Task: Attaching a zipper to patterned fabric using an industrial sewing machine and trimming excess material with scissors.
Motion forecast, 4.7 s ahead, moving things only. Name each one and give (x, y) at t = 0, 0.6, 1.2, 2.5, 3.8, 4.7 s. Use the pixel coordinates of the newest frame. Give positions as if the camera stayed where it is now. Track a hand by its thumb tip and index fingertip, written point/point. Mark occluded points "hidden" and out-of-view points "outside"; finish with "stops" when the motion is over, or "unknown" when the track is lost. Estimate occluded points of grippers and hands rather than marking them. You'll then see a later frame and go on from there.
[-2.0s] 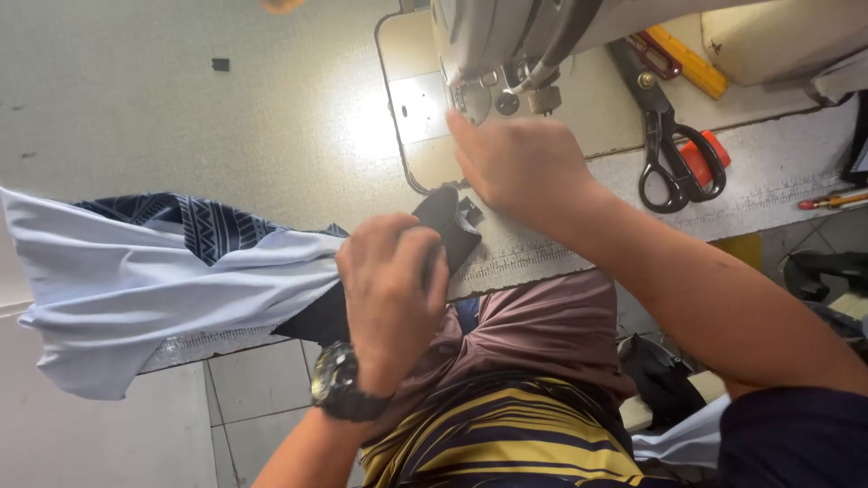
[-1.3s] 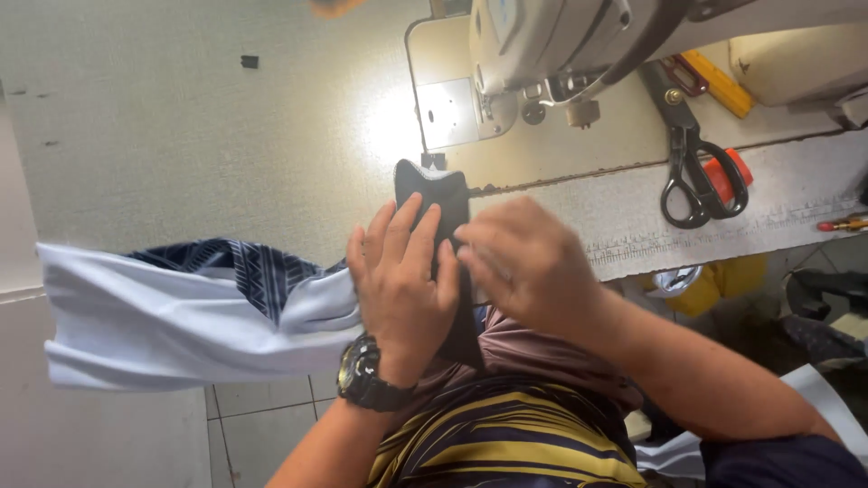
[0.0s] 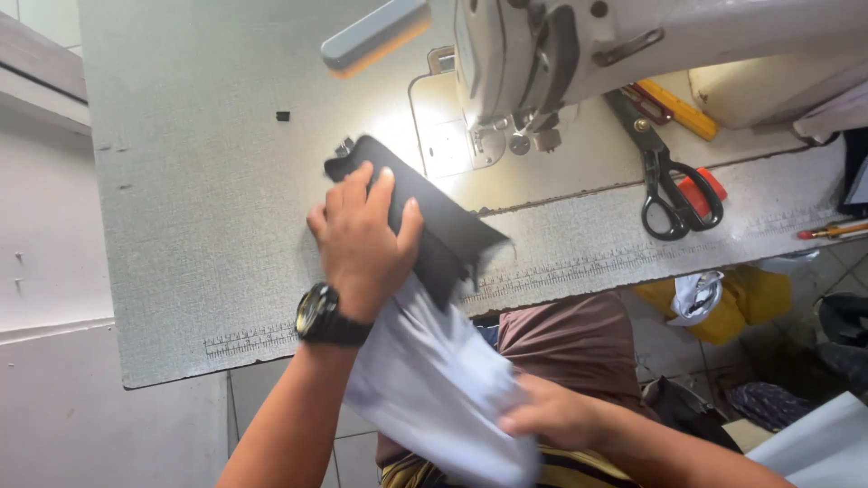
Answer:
light blue and navy patterned garment with zipper: (420, 319) (414, 305) (400, 287) (402, 289) (417, 297) (97, 208)
left hand: (412, 209)/(391, 179) (367, 223)/(334, 201) (343, 212)/(341, 219) (370, 215)/(380, 235) (367, 254)/(366, 257) (217, 348)/(217, 310)
right hand: (506, 430)/(483, 423) (434, 266)/(444, 220) (446, 261)/(410, 251) (435, 260)/(409, 246) (449, 306)/(448, 292) (200, 151)/(162, 94)

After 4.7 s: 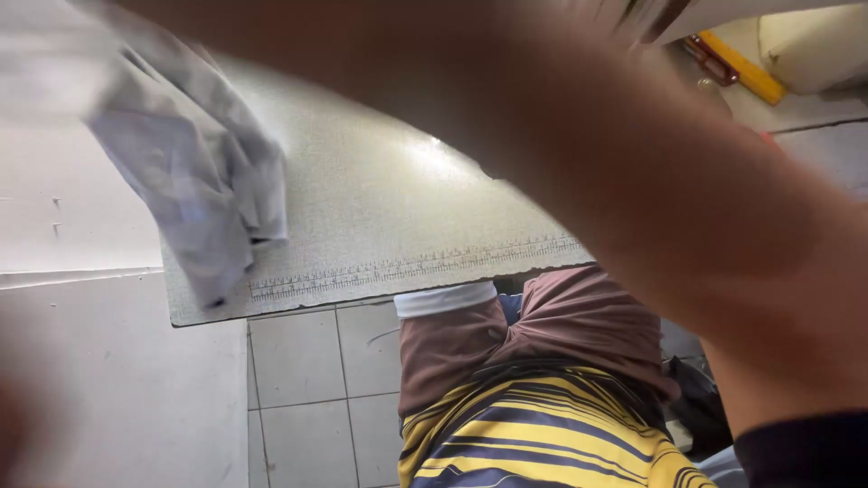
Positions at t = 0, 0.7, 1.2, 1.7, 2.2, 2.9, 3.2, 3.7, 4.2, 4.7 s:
light blue and navy patterned garment with zipper: (190, 149) (351, 188) (366, 189) (392, 198) (385, 196) (377, 189) (370, 185) (368, 187) (362, 181) (354, 183)
left hand: (297, 299)/(298, 262) (498, 273)/(503, 258) (521, 276)/(521, 252) (459, 117)/(437, 107) (451, 139)/(437, 150) (451, 143)/(441, 143) (450, 142)/(439, 143) (451, 141)/(440, 143) (458, 140)/(431, 93) (496, 194)/(461, 139)
right hand: (287, 95)/(259, 28) (519, 180)/(514, 174) (524, 266)/(515, 249) (517, 269)/(514, 253) (520, 271)/(517, 254) (524, 278)/(520, 258) stops

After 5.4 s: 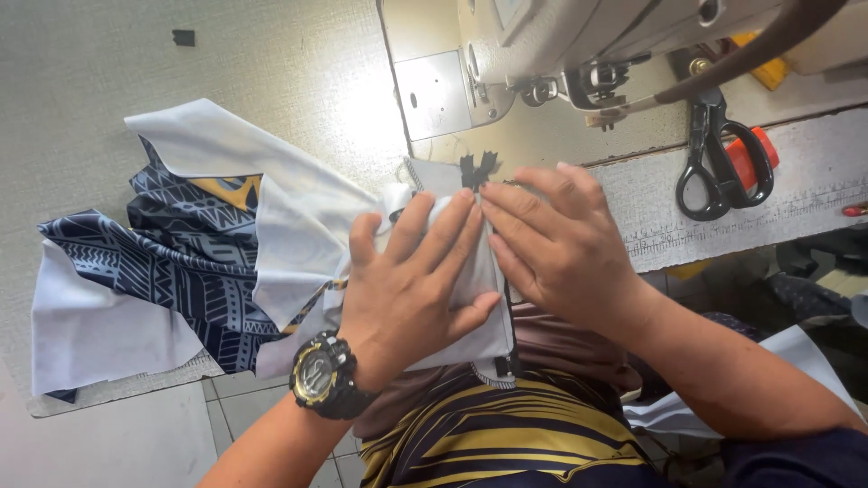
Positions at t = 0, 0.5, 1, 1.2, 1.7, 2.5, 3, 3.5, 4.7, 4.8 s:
light blue and navy patterned garment with zipper: (278, 258) (279, 200) (272, 195) (272, 197) (269, 197) (270, 194) (270, 193) (270, 195) (271, 188) (270, 186)
left hand: (495, 289)/(475, 212) (508, 208)/(471, 125) (507, 209)/(474, 119) (506, 212)/(472, 123) (503, 217)/(464, 130) (500, 208)/(466, 115) (501, 222)/(472, 130) stops
right hand: (490, 236)/(480, 204) (510, 128)/(505, 129) (530, 117)/(499, 109) (515, 110)/(475, 99) (506, 110)/(457, 86) (545, 88)/(547, 81) (550, 84)/(558, 91) (523, 127)/(492, 108) (549, 119)/(553, 146) (549, 123)/(553, 148)

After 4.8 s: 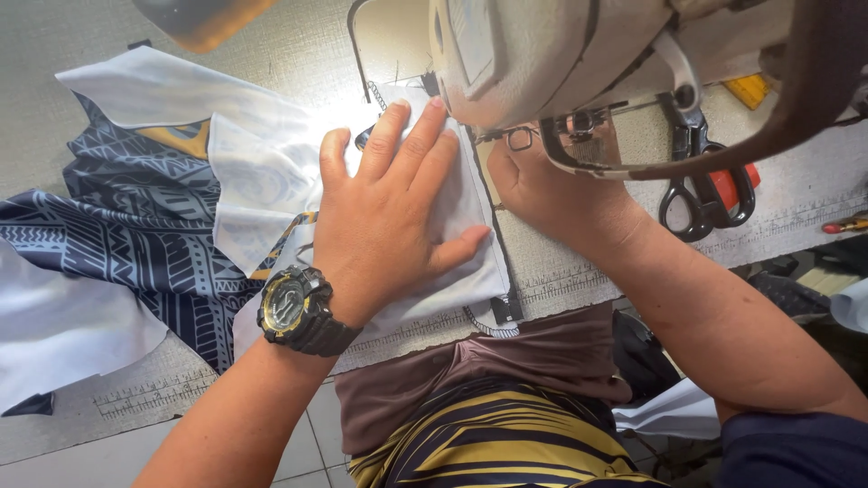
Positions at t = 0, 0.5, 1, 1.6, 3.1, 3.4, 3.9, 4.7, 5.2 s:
light blue and navy patterned garment with zipper: (233, 210) (236, 211) (233, 209) (272, 226) (272, 231) (268, 229) (242, 191) stops
left hand: (483, 234)/(448, 143) (483, 231)/(448, 140) (485, 226)/(451, 134) (496, 289)/(486, 289) (490, 278)/(497, 285) (489, 281)/(497, 285) (463, 202)/(466, 233) (454, 213)/(461, 197) (457, 208)/(474, 207)
right hand: (526, 136)/(531, 163) (518, 137)/(524, 156) (519, 139)/(516, 145) (525, 278)/(507, 273) (523, 278)/(510, 277) (525, 275)/(514, 279) (505, 215)/(502, 223) (498, 199)/(493, 199) (503, 192)/(493, 208)

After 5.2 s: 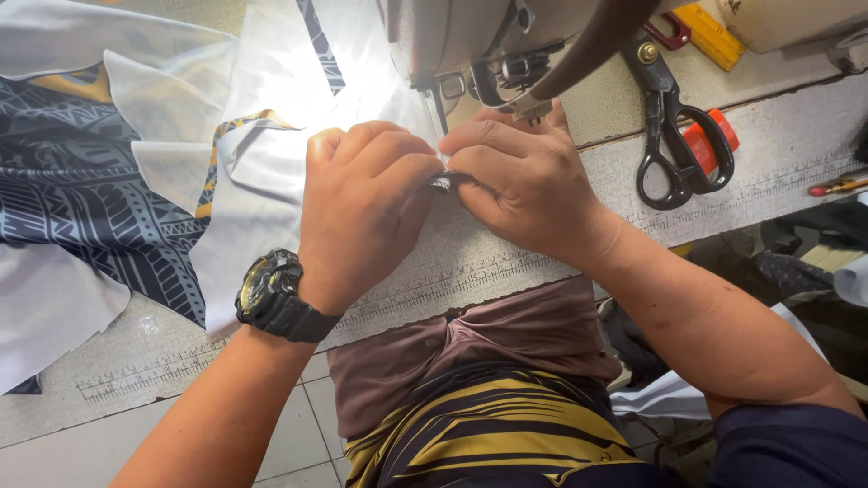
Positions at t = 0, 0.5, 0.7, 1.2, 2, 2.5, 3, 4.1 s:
light blue and navy patterned garment with zipper: (203, 156) (200, 154) (199, 151) (172, 130) (185, 121) (184, 127) (182, 125) (163, 119)
left hand: (421, 176)/(437, 174) (422, 184)/(439, 189) (422, 172)/(436, 182) (423, 155)/(421, 146) (410, 128)/(419, 139) (416, 136)/(422, 165) (424, 152)/(423, 157) (387, 117)/(399, 138)
right hand: (469, 159)/(460, 175) (466, 177)/(455, 181) (460, 171)/(455, 174) (470, 122)/(440, 134) (462, 127)/(439, 136) (461, 129)/(447, 130) (463, 156)/(453, 141) (452, 118)/(453, 128)

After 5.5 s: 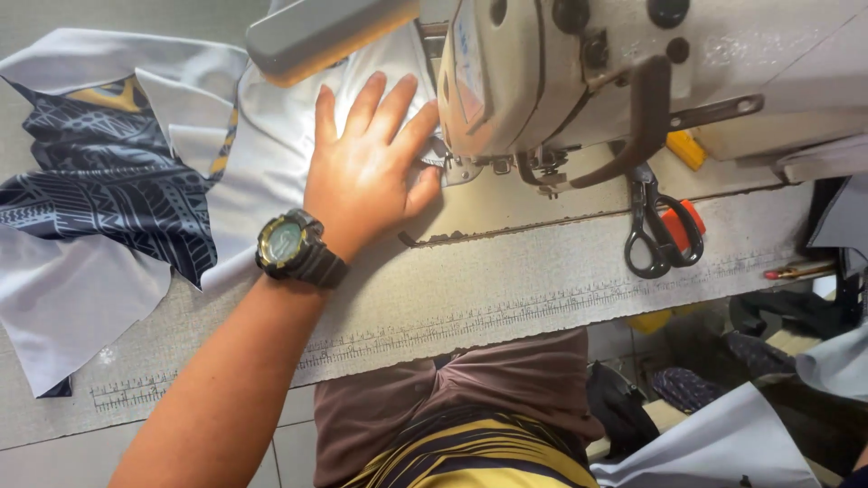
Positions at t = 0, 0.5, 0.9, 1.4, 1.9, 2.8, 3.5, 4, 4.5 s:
light blue and navy patterned garment with zipper: (217, 163) (206, 175) (57, 218) (124, 322) (113, 334) (145, 334) (138, 346) (146, 371) (218, 380)
black tailor's scissors: (644, 201) (644, 201) (644, 201) (638, 202) (499, 409) (431, 396) (465, 357) (606, 250) (606, 250)
left hand: (430, 171)/(431, 111) (416, 165)/(384, 99) (288, 150)/(213, 87) (342, 318)/(319, 281) (321, 321)/(296, 288) (363, 377)/(332, 333) (321, 392)/(293, 353) (221, 413)/(221, 409) (326, 402)/(295, 319)

